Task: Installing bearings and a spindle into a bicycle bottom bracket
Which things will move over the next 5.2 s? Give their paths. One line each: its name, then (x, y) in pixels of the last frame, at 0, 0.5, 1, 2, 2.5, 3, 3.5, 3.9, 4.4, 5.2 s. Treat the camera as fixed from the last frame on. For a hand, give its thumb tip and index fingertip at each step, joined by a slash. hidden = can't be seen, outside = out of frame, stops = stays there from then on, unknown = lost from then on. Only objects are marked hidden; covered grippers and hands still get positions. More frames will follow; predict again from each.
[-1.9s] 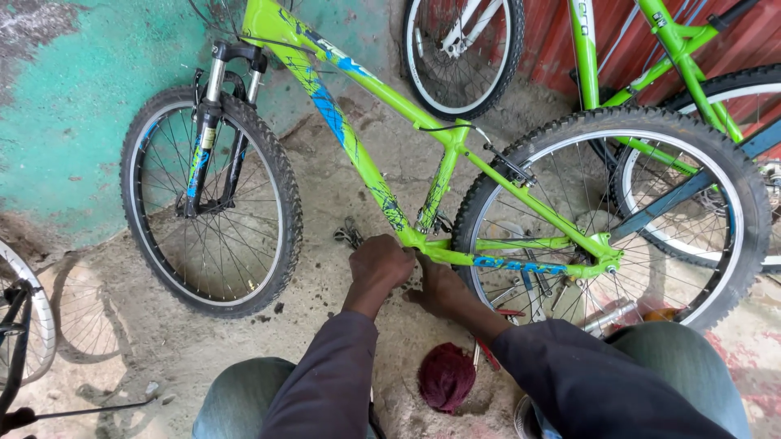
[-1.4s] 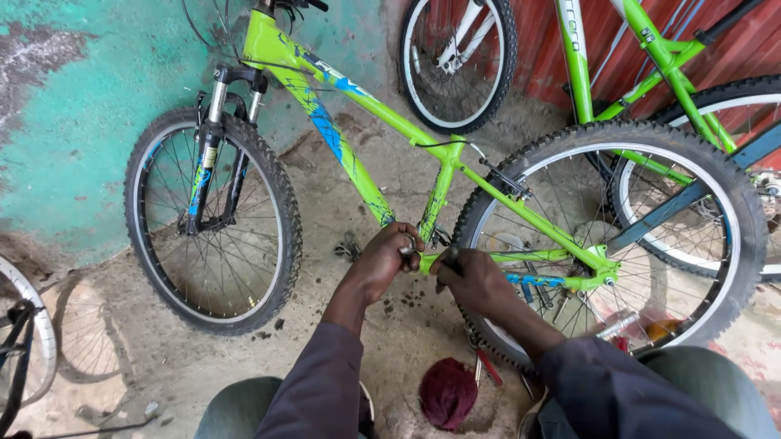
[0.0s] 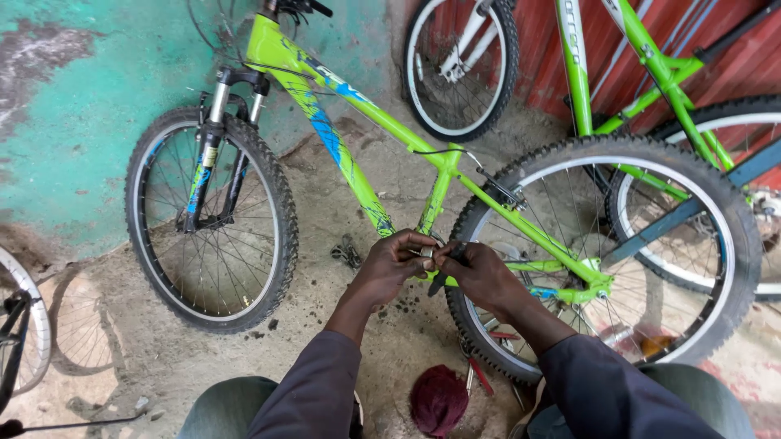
dark steel bottom bracket spindle: (445, 267) (415, 281) (396, 295) (424, 251) (448, 216) (438, 210) (445, 207) (460, 240) (437, 218) (426, 207)
silver threaded bearing cup: (427, 252) hidden hidden hidden hidden hidden hidden hidden (435, 233) (425, 224)
left hand: (430, 257)/(433, 242) (412, 259)/(422, 264) (403, 290)/(409, 299) (408, 278)/(406, 292) (424, 239)/(429, 239) (405, 209)/(411, 199) (405, 215)/(408, 197) (435, 236)/(433, 243) (437, 226)/(444, 206) (421, 214)/(428, 192)
right hand: (440, 252)/(433, 258) (439, 250)/(445, 250) (433, 274)/(437, 246) (446, 261)/(445, 251) (488, 201)/(479, 222) (485, 205)/(471, 227) (507, 195)/(481, 219) (494, 203)/(478, 228) (480, 218)/(471, 224) (496, 214)/(478, 211)

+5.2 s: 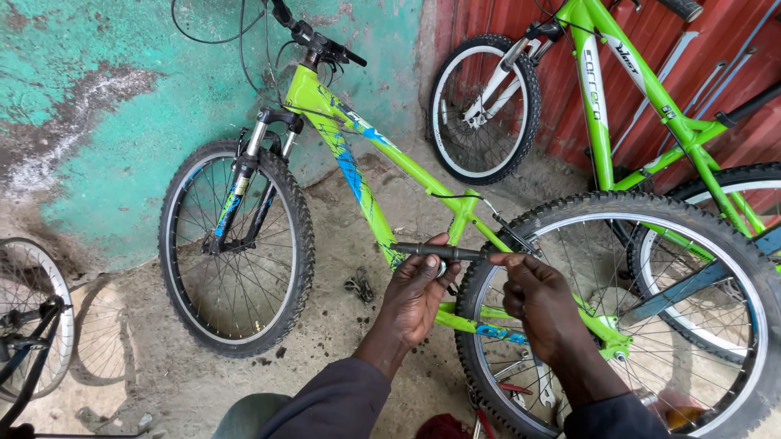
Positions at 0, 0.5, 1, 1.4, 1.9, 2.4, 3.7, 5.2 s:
dark steel bottom bracket spindle: (442, 251) (462, 267) (447, 253) (449, 256) (477, 268) (450, 317) hidden hidden
left hand: (436, 257)/(445, 236) (460, 270)/(472, 255) (440, 260)/(447, 240) (443, 260)/(450, 241) (422, 251)/(413, 238) (456, 324)/(455, 336) (423, 318)/(419, 330) (426, 357)/(423, 366)
right hand: (509, 264)/(493, 260) (507, 259)/(485, 252) (506, 267)/(485, 254) (513, 255)/(498, 264) (498, 261)/(503, 286) (504, 263)/(510, 279) (473, 282)/(472, 289) (448, 348)/(452, 348)

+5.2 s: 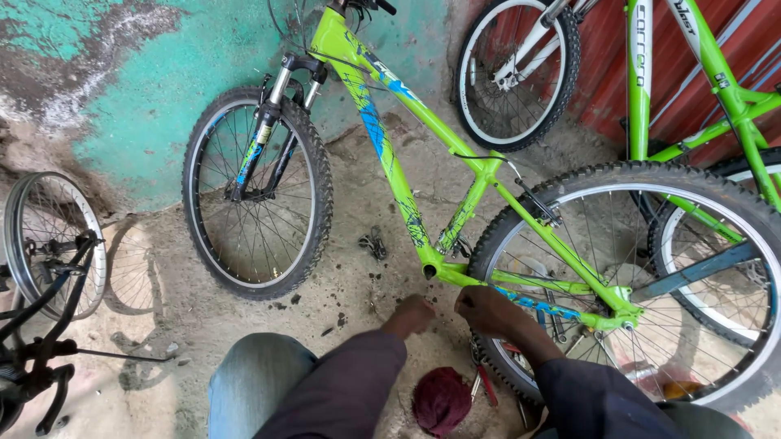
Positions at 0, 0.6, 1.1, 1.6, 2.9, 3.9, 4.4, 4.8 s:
silver threaded bearing cup: hidden (416, 286) (421, 279) (424, 282) hidden (476, 242) stops
left hand: (434, 313)/(430, 321) (421, 295)/(421, 282) (429, 285)/(419, 275) (427, 289)/(425, 278) (418, 268)/(399, 263) (477, 248)/(474, 220) (483, 248)/(487, 221) (486, 250)/(491, 225)
right hand: (456, 304)/(460, 304) (454, 304)/(450, 303) (443, 294)/(438, 292) (447, 299)/(442, 294) (471, 285)/(464, 282) (503, 237)/(494, 234) (487, 244)/(484, 245) (488, 243)/(483, 245)

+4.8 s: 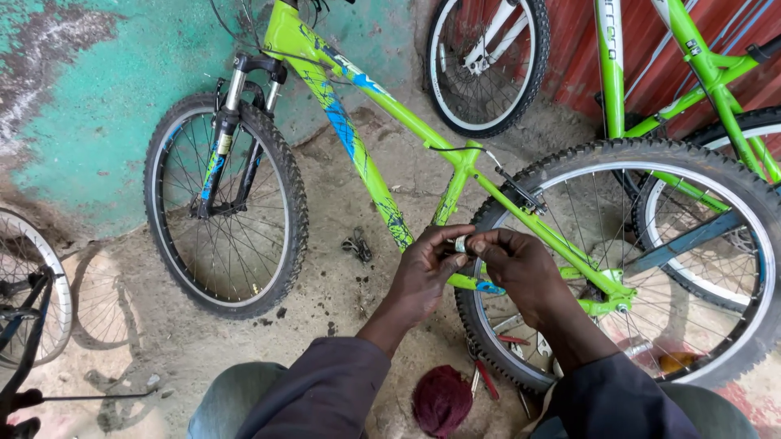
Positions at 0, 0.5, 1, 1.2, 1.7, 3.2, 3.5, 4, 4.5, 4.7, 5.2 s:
silver threaded bearing cup: (461, 245) (464, 252) (433, 250) (424, 272) (418, 281) (417, 269) stops
left hand: (469, 253)/(473, 225) (456, 243)/(472, 229) (434, 252)/(432, 236) (428, 275)/(422, 265) (415, 278)/(417, 287) (427, 270)/(407, 268) stops
right hand: (471, 245)/(466, 247) (461, 240)/(460, 245) (463, 252)/(457, 249) (439, 279)/(434, 277) (423, 293)/(424, 300) (424, 292)/(422, 302) (428, 287)/(427, 298) stops

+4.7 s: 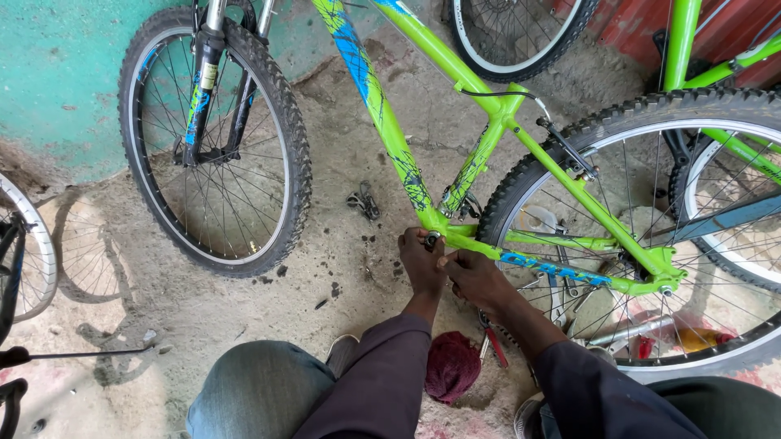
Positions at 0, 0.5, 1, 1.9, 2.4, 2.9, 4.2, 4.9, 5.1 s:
dark steel bottom bracket spindle: hidden hidden hidden hidden hidden (480, 230) (455, 256) (456, 254) (443, 243)
silver threaded bearing cup: (432, 240) (432, 238) (433, 237) (430, 245) (433, 246) (440, 248) (481, 236) (478, 219) (462, 211)
left hand: (437, 237)/(424, 235) (439, 241)/(419, 231) (439, 242)/(425, 231) (434, 240)/(425, 244) (431, 239)/(428, 255) (461, 221)/(452, 243) (438, 223)/(490, 217) (464, 206)/(486, 196) (446, 198)/(470, 188)
right hand: (447, 260)/(441, 269) (448, 260)/(442, 269) (446, 259)/(442, 269) (449, 261)/(443, 267) (473, 237)/(462, 242) (543, 204)/(531, 214) (482, 257)/(482, 242) (541, 234)/(527, 218) (549, 235)/(530, 214)

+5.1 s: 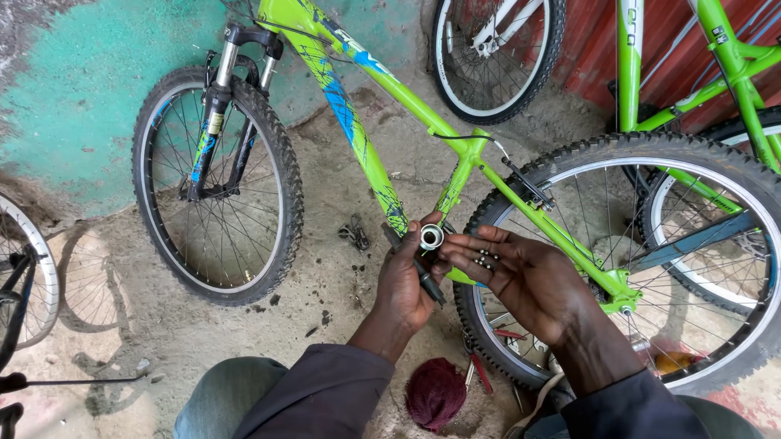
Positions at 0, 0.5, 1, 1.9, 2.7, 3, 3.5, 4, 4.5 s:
dark steel bottom bracket spindle: (415, 265) (415, 265) (415, 264) (413, 249) (436, 255) (410, 241) (411, 239) (413, 251) (431, 235)
silver threaded bearing cup: (431, 237) (430, 238) (430, 238) (430, 245) (461, 246) (428, 224) (414, 248) (402, 266) (425, 248)
caged ball bearing ring: (484, 260) (482, 259) (522, 241) (478, 275) (506, 272) (521, 260) hidden hidden hidden
left hand: (416, 225)/(438, 217) (416, 225)/(436, 216) (417, 225)/(438, 219) (436, 228)/(441, 234) (463, 220)/(467, 246) (424, 202)/(429, 220) (413, 255)/(403, 252) (417, 266)/(407, 259) (440, 249)/(431, 251)
right hand: (496, 254)/(480, 236) (500, 245)/(475, 231) (526, 229)/(511, 219) (488, 252)/(473, 251) (507, 245)/(489, 242) (525, 242)/(512, 235) (427, 338)/(418, 339) (431, 325)/(427, 321) (446, 315)/(441, 324)

